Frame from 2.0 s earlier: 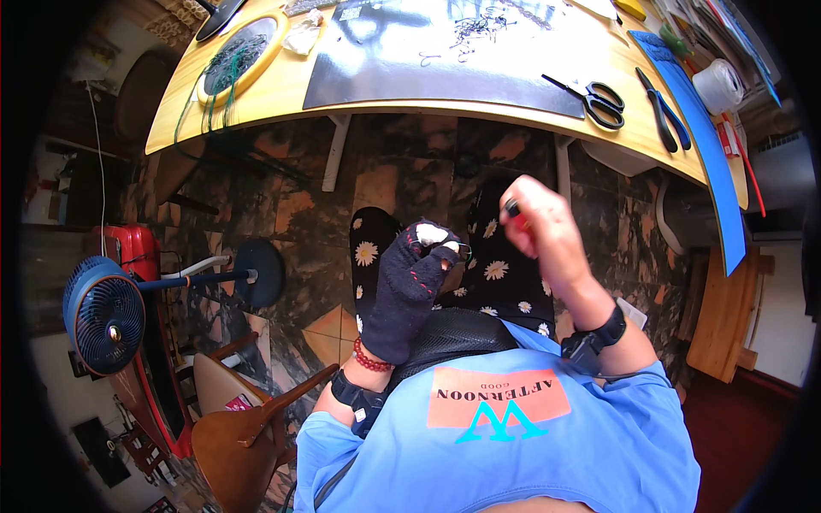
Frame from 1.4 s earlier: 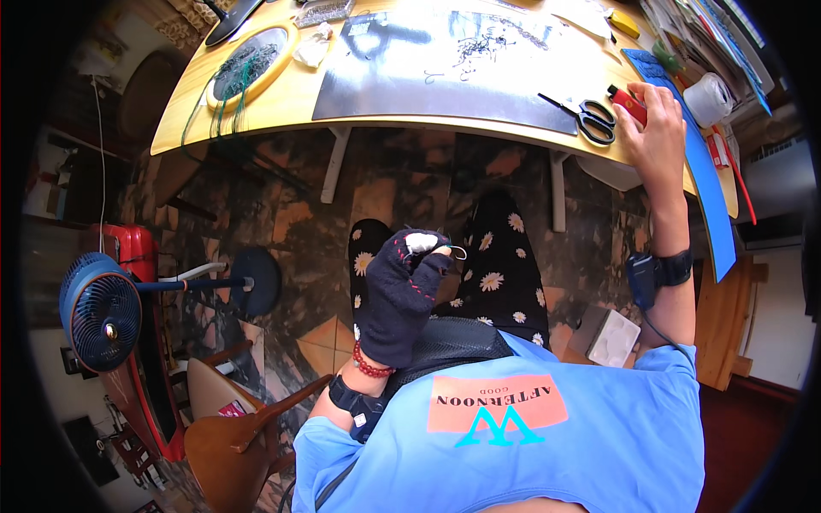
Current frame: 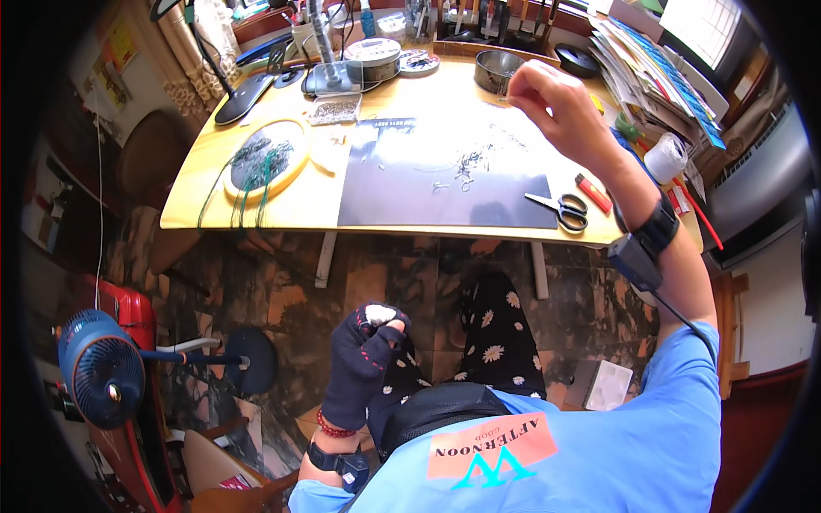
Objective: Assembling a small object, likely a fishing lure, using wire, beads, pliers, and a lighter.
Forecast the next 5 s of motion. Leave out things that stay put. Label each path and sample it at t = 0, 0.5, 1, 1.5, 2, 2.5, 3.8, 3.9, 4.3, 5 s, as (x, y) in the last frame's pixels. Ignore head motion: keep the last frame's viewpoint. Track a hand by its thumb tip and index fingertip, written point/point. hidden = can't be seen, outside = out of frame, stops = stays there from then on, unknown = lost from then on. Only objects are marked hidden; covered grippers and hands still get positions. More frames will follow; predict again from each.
green braided line: (452, 212) (440, 192) (448, 166) (457, 232) (476, 202) (444, 194) hidden hidden hidden (440, 185)
left hand: (396, 324)/(401, 323) (393, 301)/(398, 301) (422, 303)/(424, 299) (440, 336)/(445, 333) (473, 366)/(474, 359) (499, 380)/(497, 375) (375, 352)/(389, 350) (375, 343)/(387, 344) (411, 306)/(418, 307) (429, 308)/(435, 301)
right hand: (511, 99)/(518, 93) (505, 68)/(506, 65) (479, 61)/(483, 61) (490, 36)/(494, 36) (479, 41)/(482, 41) (443, 84)/(451, 82) outside outside (458, 26)/(459, 26) (459, 38)/(453, 42)

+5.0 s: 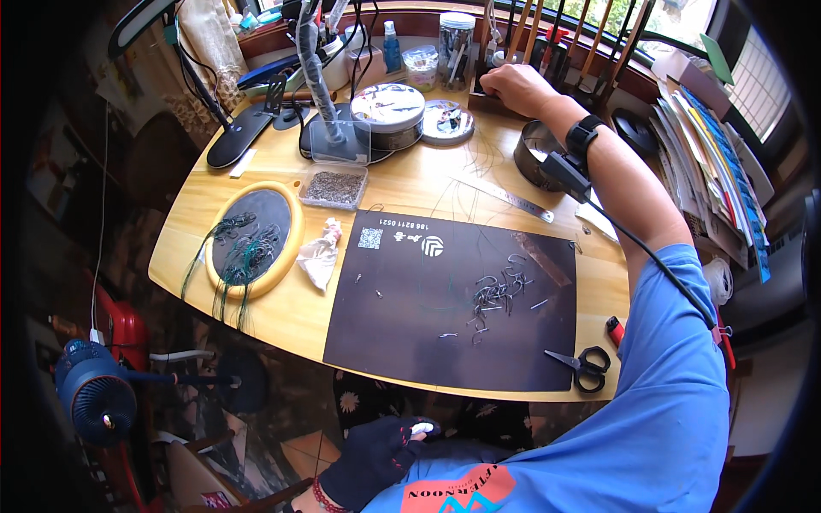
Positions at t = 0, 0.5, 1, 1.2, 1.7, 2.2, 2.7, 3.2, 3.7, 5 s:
black-handled scissors: (580, 366) (580, 366) (574, 355) (569, 379) (507, 420) (480, 421) (467, 409) (469, 414) (568, 361) (570, 362)
green braided line: (453, 301) (448, 352) (441, 399) (440, 398) (438, 419) (433, 402) (432, 404) (427, 421) hidden (454, 393)
left hand: (419, 437)/(427, 428) (434, 441)/(441, 432) (435, 446)/(445, 440) (431, 447)/(443, 440) (430, 465)/(440, 455) (420, 449)/(432, 443) (423, 450)/(433, 442) (421, 448)/(431, 442) (288, 493)/(292, 479) (449, 441)/(450, 432)
right hand: (503, 89)/(495, 92) (586, 226)/(587, 217) (593, 369)/(590, 356) (575, 397)/(567, 370) (508, 438)/(497, 418) (477, 434)/(469, 416) (461, 422)/(452, 406) (463, 430)/(455, 415) (587, 370)/(578, 353) (470, 403)/(458, 400)

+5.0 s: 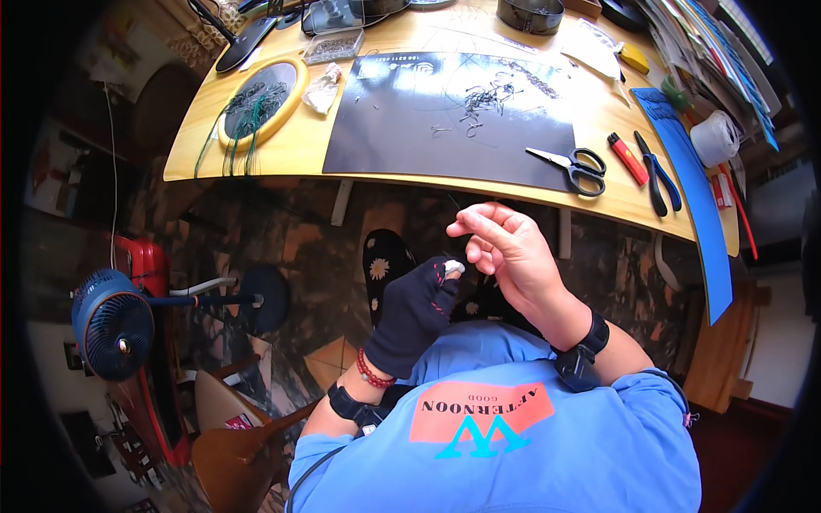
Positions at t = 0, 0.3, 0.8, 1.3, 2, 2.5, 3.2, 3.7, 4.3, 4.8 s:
metal fishing hook: hidden hidden hidden hidden hidden (442, 246) (456, 250) (458, 257) (463, 251) (458, 258)
green braided line: (457, 212) (451, 231) (449, 246) (481, 219) (486, 224) (456, 253) (466, 253) (460, 254) (461, 254) (445, 250)
left hand: (457, 277)/(458, 269) (449, 277)/(454, 270) (439, 251)/(437, 240) (429, 174)/(422, 165) (425, 198)/(427, 182) (422, 266)/(427, 252) (435, 274)/(441, 257) (438, 281)/(448, 264) (445, 269)/(433, 231) (451, 267)/(448, 252)
right hand: (472, 213)/(461, 217) (467, 221)/(462, 224) (459, 235)/(459, 238) (496, 227)/(499, 228) (496, 236)/(505, 239) (467, 261)/(479, 265) (473, 258)/(486, 263) (470, 255)/(471, 255) (474, 250)/(477, 252) (468, 256)/(471, 258)

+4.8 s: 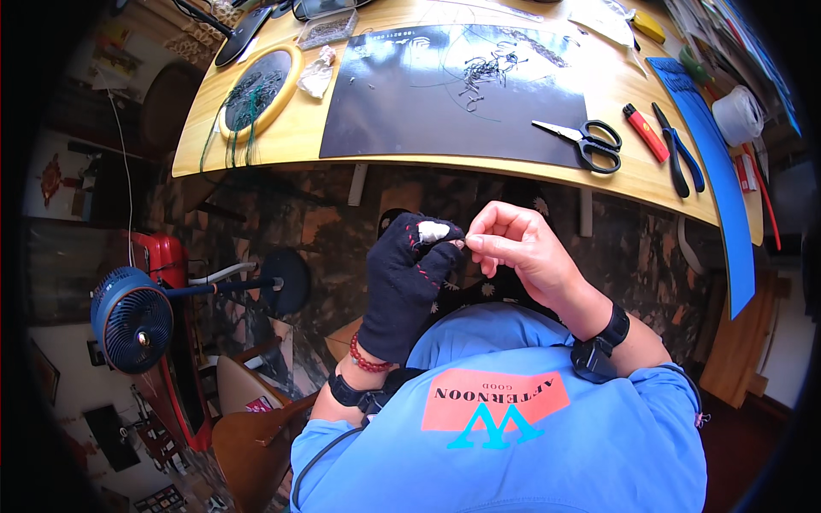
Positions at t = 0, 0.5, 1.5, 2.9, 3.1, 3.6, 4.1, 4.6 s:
metal fishing hook: (463, 241) (463, 243) (461, 248) (457, 253) (458, 253) (465, 236) (465, 260) (471, 255)
green braided line: (449, 232) (434, 227) (460, 246) hidden hidden (461, 243) (464, 256) (448, 247)
left hand: (457, 250)/(453, 234) (397, 225)/(394, 218) (447, 253)/(449, 245) (454, 257)/(442, 250) (456, 258)/(444, 250) (447, 276)/(446, 263) (455, 261)/(456, 247) (430, 246)/(436, 258)
right hand: (473, 239)/(477, 240) (477, 240)/(480, 244) (469, 243)/(474, 248) (462, 246)/(462, 253) (464, 247)/(464, 254) (476, 233)/(478, 239) (475, 253)/(484, 256) (479, 248)/(486, 251)

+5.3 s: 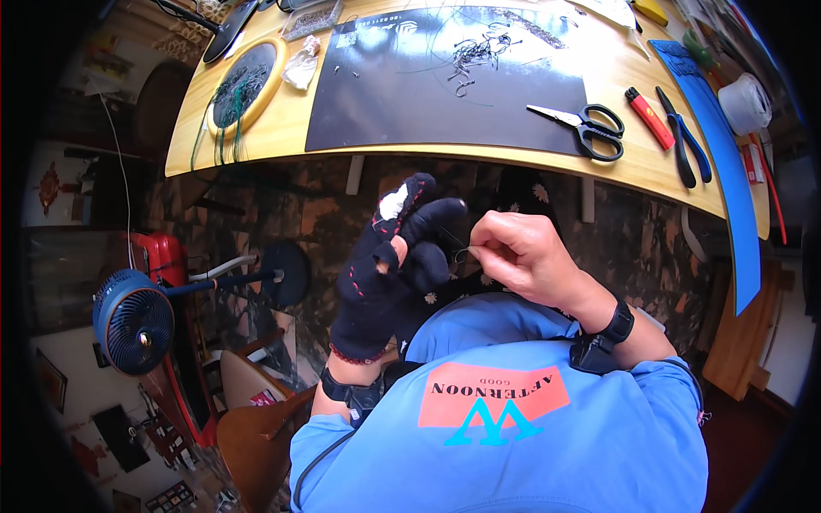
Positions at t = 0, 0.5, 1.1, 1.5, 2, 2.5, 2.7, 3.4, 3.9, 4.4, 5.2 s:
metal fishing hook: (460, 254) hidden hidden hidden (492, 215) (490, 223) (486, 222) (483, 212) (485, 232) (484, 225) (480, 208)
green braided line: (454, 239) (458, 229) (464, 231) (480, 245) (490, 237) (480, 218) (476, 216) (483, 222) (477, 223) (473, 217) (473, 217)
left hand: (399, 242)/(422, 188) (418, 241)/(428, 211) (430, 243)/(434, 210) (470, 275)/(471, 261) (475, 277)/(482, 255) (460, 262)/(471, 237) (457, 256)/(469, 231) (487, 275)/(494, 262) (457, 257)/(467, 231) (446, 253)/(458, 222) (479, 270)/(483, 250)
right hand: (479, 251)/(488, 247) (492, 233)/(499, 230) (496, 234)/(507, 231) (500, 240)/(503, 237) (503, 220)/(511, 220) (503, 218)/(508, 226) (499, 220)/(504, 226) (498, 217)/(510, 221) (499, 231)/(509, 232) (496, 223)/(500, 228) (493, 215)/(505, 216)

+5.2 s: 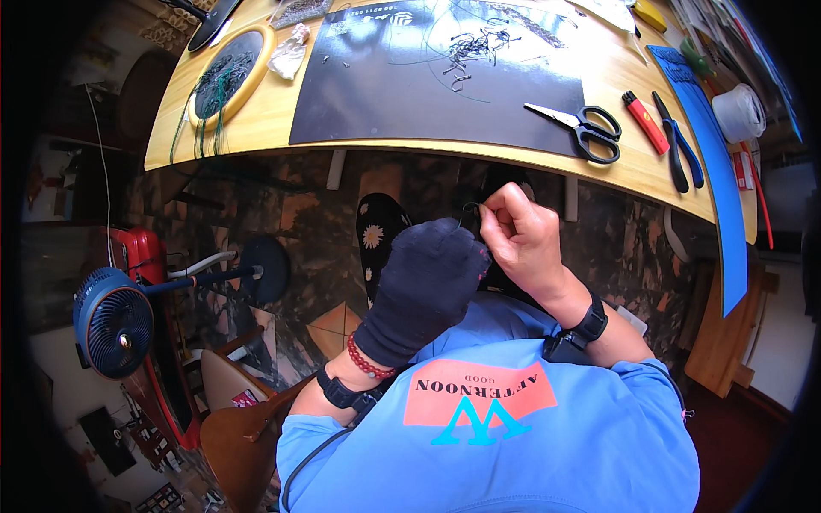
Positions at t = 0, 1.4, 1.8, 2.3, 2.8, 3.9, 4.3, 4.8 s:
metal fishing hook: (471, 206) (473, 220) (476, 225) (473, 230) (470, 235) (473, 234) (474, 234) (464, 235)
green braided line: (463, 215) (465, 216) (471, 223) (456, 227) (466, 219) (438, 208) (455, 229) (455, 210)
left hand: (469, 270)/(474, 249) (454, 249)/(445, 206) (456, 252)/(450, 230) (442, 248)/(456, 212) (422, 235)/(437, 231) (443, 232)/(440, 196) (426, 223)/(445, 233) (426, 218)/(450, 208)
right hand: (483, 214)/(496, 215) (489, 217)/(490, 220) (491, 220)/(494, 225) (482, 224)/(490, 225) (481, 228)/(491, 230) (476, 231)/(484, 231) (485, 228)/(495, 228) (482, 236)/(488, 234)

